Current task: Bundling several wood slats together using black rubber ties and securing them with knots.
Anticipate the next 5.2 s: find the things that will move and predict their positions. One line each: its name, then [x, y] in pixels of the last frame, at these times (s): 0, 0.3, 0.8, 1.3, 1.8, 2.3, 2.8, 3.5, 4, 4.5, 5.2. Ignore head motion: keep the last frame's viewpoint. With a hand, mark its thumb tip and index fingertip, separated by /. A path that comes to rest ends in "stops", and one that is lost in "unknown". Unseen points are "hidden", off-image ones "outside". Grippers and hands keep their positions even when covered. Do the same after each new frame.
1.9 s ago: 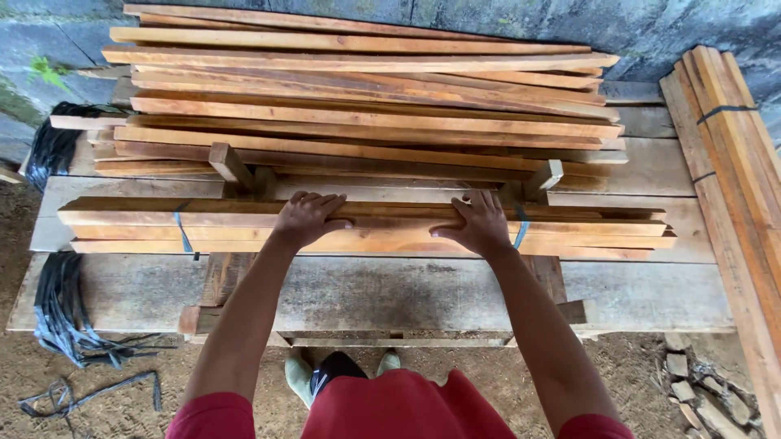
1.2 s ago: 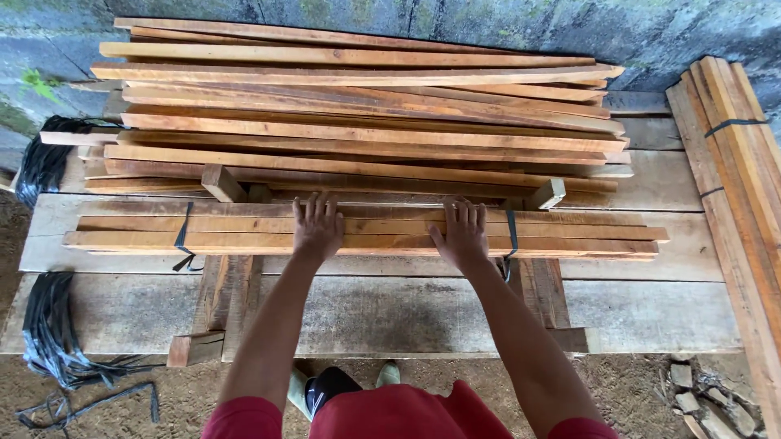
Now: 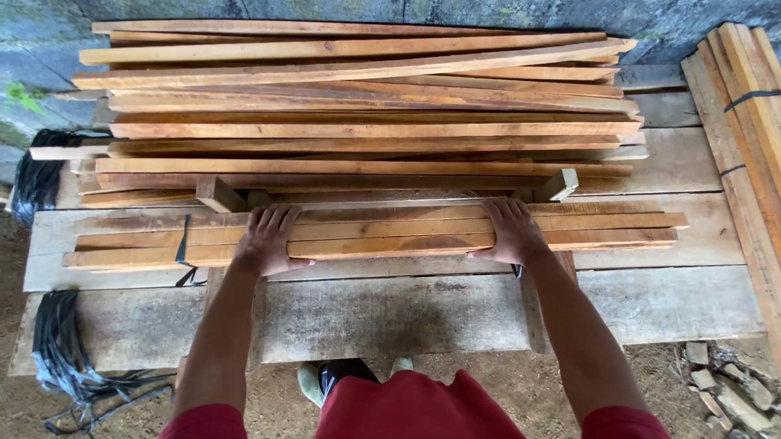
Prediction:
bundle of wood slats tied with black rubber ties: [378, 233] [377, 231] [384, 227] [382, 243] [382, 227] [386, 234] [386, 233] [387, 237] [395, 235] [387, 229] [394, 224]
left hand: [306, 265]/[299, 209] [314, 254]/[306, 218] [293, 249]/[310, 214] [284, 273]/[301, 230] [316, 250]/[320, 213] [410, 255]/[380, 221] [409, 253]/[380, 220] [407, 253]/[382, 222] [419, 255]/[395, 216] [479, 243]/[480, 203] [499, 242]/[482, 203]
right hand: [474, 255]/[482, 203] [469, 250]/[481, 212] [492, 248]/[485, 208] [497, 256]/[482, 217] [465, 247]/[475, 209] [418, 251]/[436, 205] [420, 250]/[439, 217] [422, 255]/[442, 219] [493, 252]/[484, 203] [590, 245]/[589, 187] [591, 234]/[604, 200]

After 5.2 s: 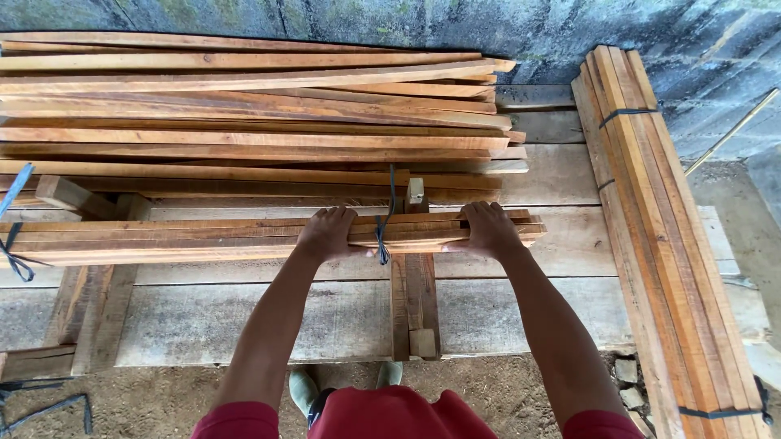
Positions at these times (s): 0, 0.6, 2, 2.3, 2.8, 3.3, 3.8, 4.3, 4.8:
bundle of wood slats tied with black rubber ties: [250, 238] [252, 240] [243, 250] [241, 251] [234, 247] [232, 248] [220, 243] [205, 255] [184, 253]
left hand: [365, 256]/[350, 218] [375, 254]/[350, 223] [220, 272]/[198, 237] [225, 270]/[203, 233] [217, 269]/[195, 235] [212, 271]/[191, 228] [141, 261]/[147, 237] [2, 254]/[3, 250] outside
right hand: [452, 249]/[466, 216] [446, 247]/[467, 217] [285, 269]/[312, 231] [295, 267]/[323, 236] [293, 267]/[320, 234] [287, 268]/[307, 228] [215, 266]/[238, 224] [134, 275]/[132, 230] [63, 300]/[44, 240]

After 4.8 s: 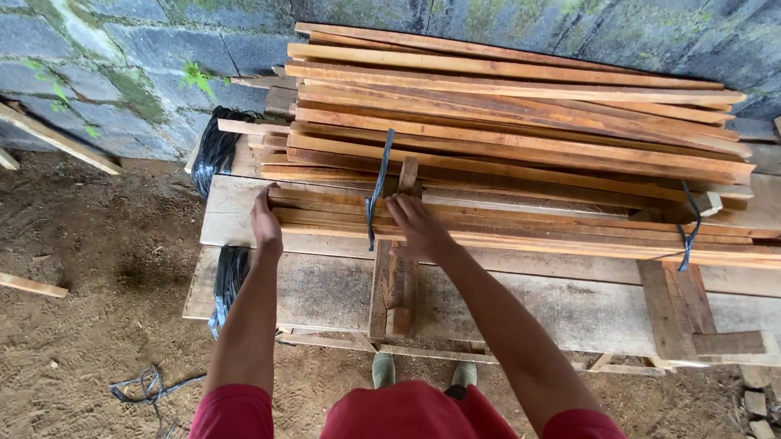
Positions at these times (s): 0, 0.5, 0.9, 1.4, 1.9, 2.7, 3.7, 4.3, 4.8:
bundle of wood slats tied with black rubber ties: [520, 232] [529, 244] [525, 242] [522, 243] [523, 241] [555, 250] [540, 236] [540, 244] [551, 284]
left hand: [262, 188]/[273, 181] [269, 199]/[280, 191] [263, 198]/[276, 193] [244, 201]/[270, 192] [261, 197]/[273, 192] [443, 251]/[456, 231] [515, 253]/[520, 206] [507, 259]/[502, 222] [527, 303]/[506, 265]
right hand: [391, 252]/[389, 198] [377, 245]/[394, 204] [377, 241]/[388, 211] [381, 239]/[389, 211] [372, 233]/[384, 203] [498, 257]/[493, 227] [608, 266]/[623, 230] [610, 280]/[629, 246] [619, 315]/[632, 282]

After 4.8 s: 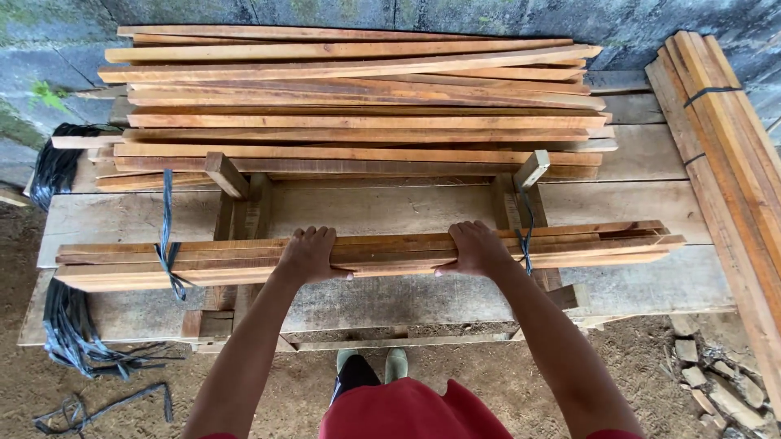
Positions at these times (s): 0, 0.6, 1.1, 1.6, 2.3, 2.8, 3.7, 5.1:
bundle of wood slats tied with black rubber ties: [372, 255] [366, 225] [369, 222] [368, 210] [369, 207] [369, 210] [371, 209] [342, 177]
left hand: [347, 277]/[327, 244] [343, 212]/[319, 195] [337, 218]/[320, 197] [330, 203]/[319, 189] [332, 203]/[321, 191] [335, 199]/[322, 179] [330, 243]/[325, 251] [270, 187]/[256, 196]
right hand: [441, 274]/[454, 240] [431, 222]/[447, 194] [430, 220]/[448, 194] [429, 204]/[447, 182] [430, 203]/[447, 182] [432, 202]/[447, 180] [412, 178]/[431, 186] [404, 176]/[451, 168]

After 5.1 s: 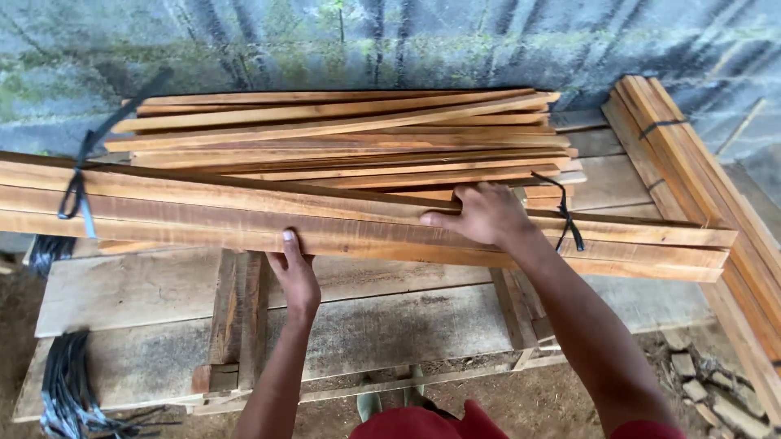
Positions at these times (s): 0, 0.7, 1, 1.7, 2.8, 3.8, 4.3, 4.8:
bundle of wood slats tied with black rubber ties: [360, 223] [486, 261] [630, 305] [721, 295] [700, 287] [701, 315] [716, 305] [711, 309]
left hand: [291, 238]/[271, 248] [401, 228]/[375, 223] [547, 266]/[509, 243] [694, 247]/[639, 238] [674, 229]/[635, 237] [672, 300]/[640, 268] [685, 295]/[657, 261] [705, 325]/[668, 288]
right hand: [425, 219]/[459, 206] [558, 287]/[584, 282] [712, 355]/[718, 357] outside [738, 311]/[721, 347] [678, 337]/[699, 309] [691, 328]/[715, 301] [696, 371]/[715, 333]

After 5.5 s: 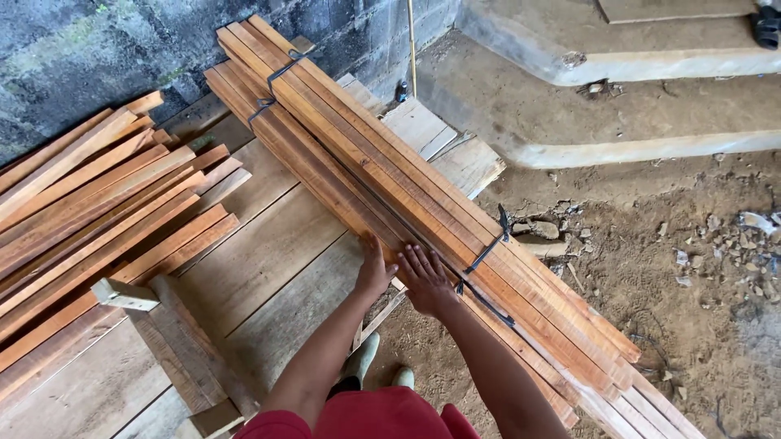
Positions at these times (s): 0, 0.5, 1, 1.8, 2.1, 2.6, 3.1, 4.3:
left hand: [398, 264]/[370, 227] [380, 272]/[375, 244] [325, 295]/[316, 259] outside outside outside outside outside
right hand: [408, 293]/[402, 255] [408, 289]/[402, 251] [357, 287]/[365, 248] [75, 436]/[89, 371] outside/[46, 389] [74, 396]/[77, 344] [45, 368]/[49, 325] [144, 226]/[148, 212]

